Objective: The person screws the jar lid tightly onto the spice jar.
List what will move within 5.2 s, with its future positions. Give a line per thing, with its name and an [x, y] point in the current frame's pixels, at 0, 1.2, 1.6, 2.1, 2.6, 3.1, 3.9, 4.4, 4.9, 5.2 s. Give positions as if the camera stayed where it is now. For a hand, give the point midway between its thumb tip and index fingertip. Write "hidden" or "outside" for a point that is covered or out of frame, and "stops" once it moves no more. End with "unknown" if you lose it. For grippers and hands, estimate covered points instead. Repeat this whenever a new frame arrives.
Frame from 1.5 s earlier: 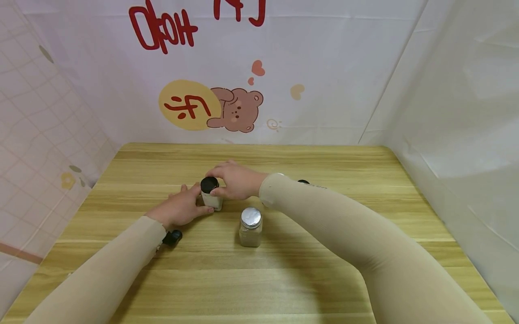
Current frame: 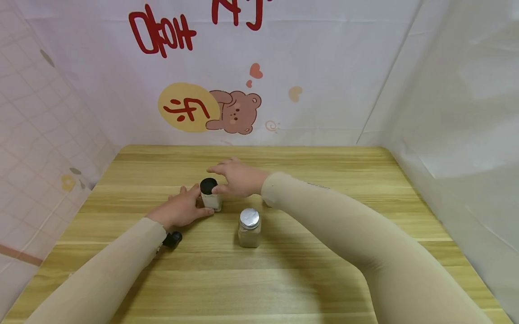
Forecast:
left hand: [214, 199] [199, 174] [219, 160] [259, 171] [274, 180] [276, 182] [276, 185] [276, 188] stops
right hand: [208, 182] [273, 152] [296, 159] [303, 177] [302, 186] [302, 188] stops

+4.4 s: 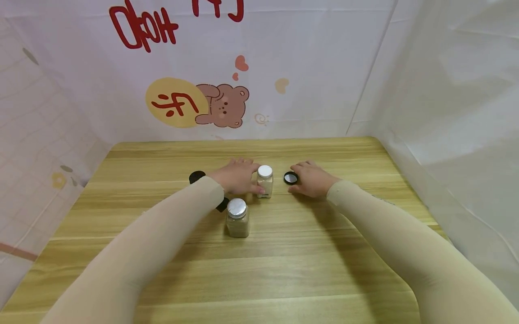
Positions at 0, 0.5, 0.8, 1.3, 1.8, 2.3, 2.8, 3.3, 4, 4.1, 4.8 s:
black round jar lid: [291, 178] [291, 179] [291, 180] [289, 179] [285, 173] [283, 172] [281, 173] [281, 174] [280, 170] [279, 169] [267, 170]
right hand: [291, 179] [293, 181] [293, 182] [293, 182] [289, 176] [287, 177] [285, 176] [285, 176] [282, 172] [280, 170] [268, 172]

